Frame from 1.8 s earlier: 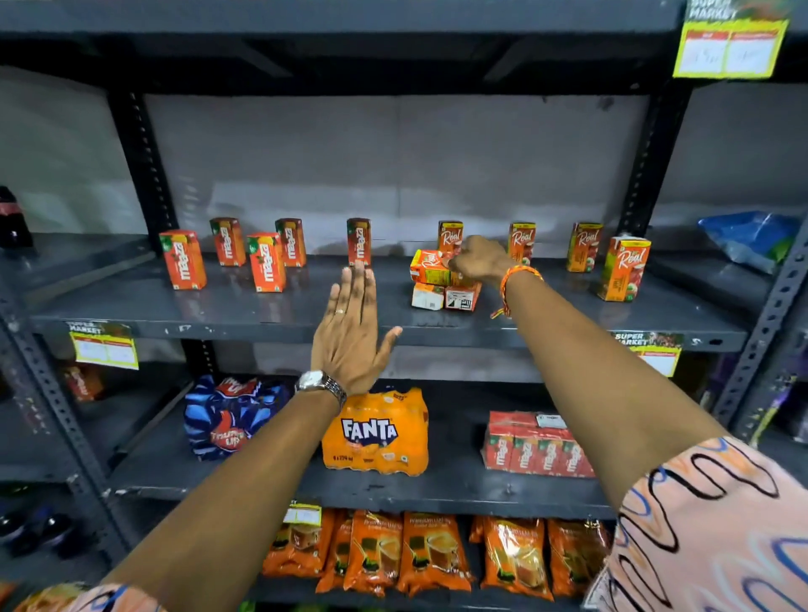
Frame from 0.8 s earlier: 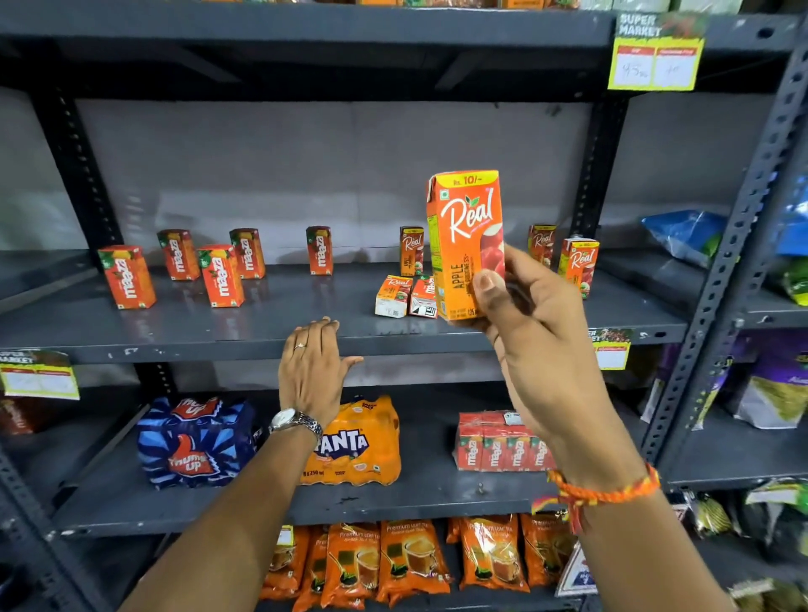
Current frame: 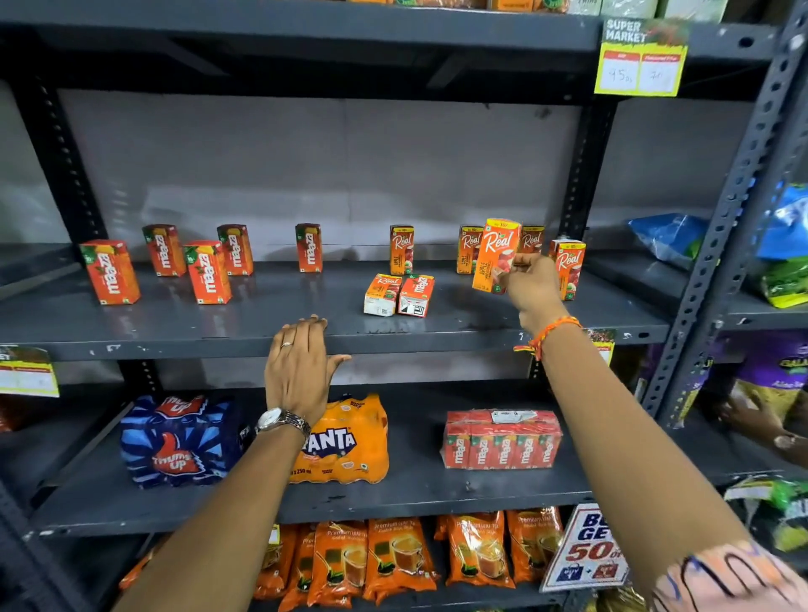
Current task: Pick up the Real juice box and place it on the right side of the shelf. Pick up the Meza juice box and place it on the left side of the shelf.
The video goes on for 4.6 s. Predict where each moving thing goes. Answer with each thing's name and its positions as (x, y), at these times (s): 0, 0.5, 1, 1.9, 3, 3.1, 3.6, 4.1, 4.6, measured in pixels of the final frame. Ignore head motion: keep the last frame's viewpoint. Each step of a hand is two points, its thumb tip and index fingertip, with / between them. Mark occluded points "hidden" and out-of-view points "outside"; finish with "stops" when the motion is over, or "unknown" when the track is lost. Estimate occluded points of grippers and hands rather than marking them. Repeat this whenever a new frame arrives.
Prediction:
orange Real juice box: (496, 255) (487, 269) stops
red Maaza juice box: (415, 294) (415, 294) (414, 294) (431, 269) (449, 234) (423, 244) (295, 267) (289, 273) (289, 273)
left hand: (347, 358)/(319, 329) (347, 355)/(318, 328) (347, 354)/(318, 327) (346, 353)/(318, 327) (334, 354)/(310, 320) (306, 351)/(267, 316) (250, 360)/(226, 327) stops
right hand: (492, 272)/(496, 265) (488, 284)/(499, 277) (417, 278)/(434, 304) (448, 279)/(441, 279) (427, 272)/(435, 256) (394, 278)/(405, 262) (292, 294)/(306, 285) (286, 298)/(304, 285) (371, 291)/(397, 299)

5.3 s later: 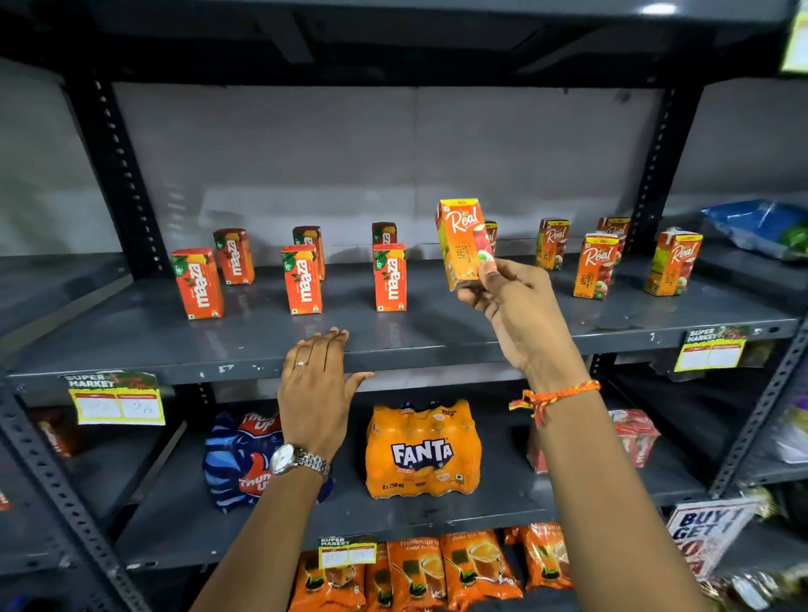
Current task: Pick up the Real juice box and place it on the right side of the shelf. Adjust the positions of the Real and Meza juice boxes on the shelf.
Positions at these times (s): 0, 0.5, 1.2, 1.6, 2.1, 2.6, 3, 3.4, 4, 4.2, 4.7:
orange Real juice box: (465, 244) (528, 258) (519, 266) (513, 270) (518, 270) (519, 268) (513, 269) (509, 269) (508, 270) (516, 270) (516, 270)
left hand: (367, 370)/(336, 339) (368, 371)/(338, 339) (448, 372)/(434, 336) (448, 365)/(436, 333) (508, 304)/(466, 271) (521, 292)/(507, 288) (517, 297)/(498, 286) (512, 298)/(493, 284) (516, 298)/(490, 280) (532, 306)/(485, 291) (538, 347)/(487, 318)
right hand: (483, 264)/(469, 263) (538, 305)/(528, 277) (519, 296)/(520, 285) (509, 297)/(513, 290) (615, 261)/(626, 259) (591, 287)/(586, 273) (605, 288)/(599, 274) (604, 288)/(597, 277) (607, 290)/(601, 275) (662, 273)/(680, 256) (656, 284)/(686, 270)

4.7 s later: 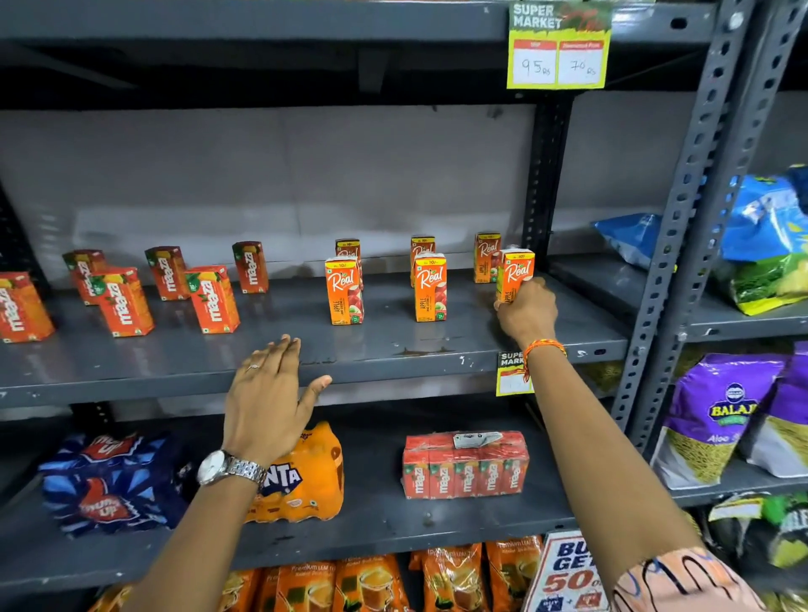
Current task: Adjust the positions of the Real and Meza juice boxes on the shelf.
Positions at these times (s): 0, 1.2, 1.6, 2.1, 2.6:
red Maaza juice box: (213, 299) (214, 299) (225, 296) stops
red Maaza juice box: (122, 302) (124, 302) (138, 300) stops
left hand: (326, 373)/(292, 342) (124, 337)/(120, 322) (128, 333)/(122, 313) (127, 336)/(117, 313) (114, 338)/(102, 309)
right hand: (496, 304)/(529, 288) (208, 333)/(243, 306) (218, 323)/(235, 312) (223, 324)/(240, 312) (242, 319)/(252, 306)

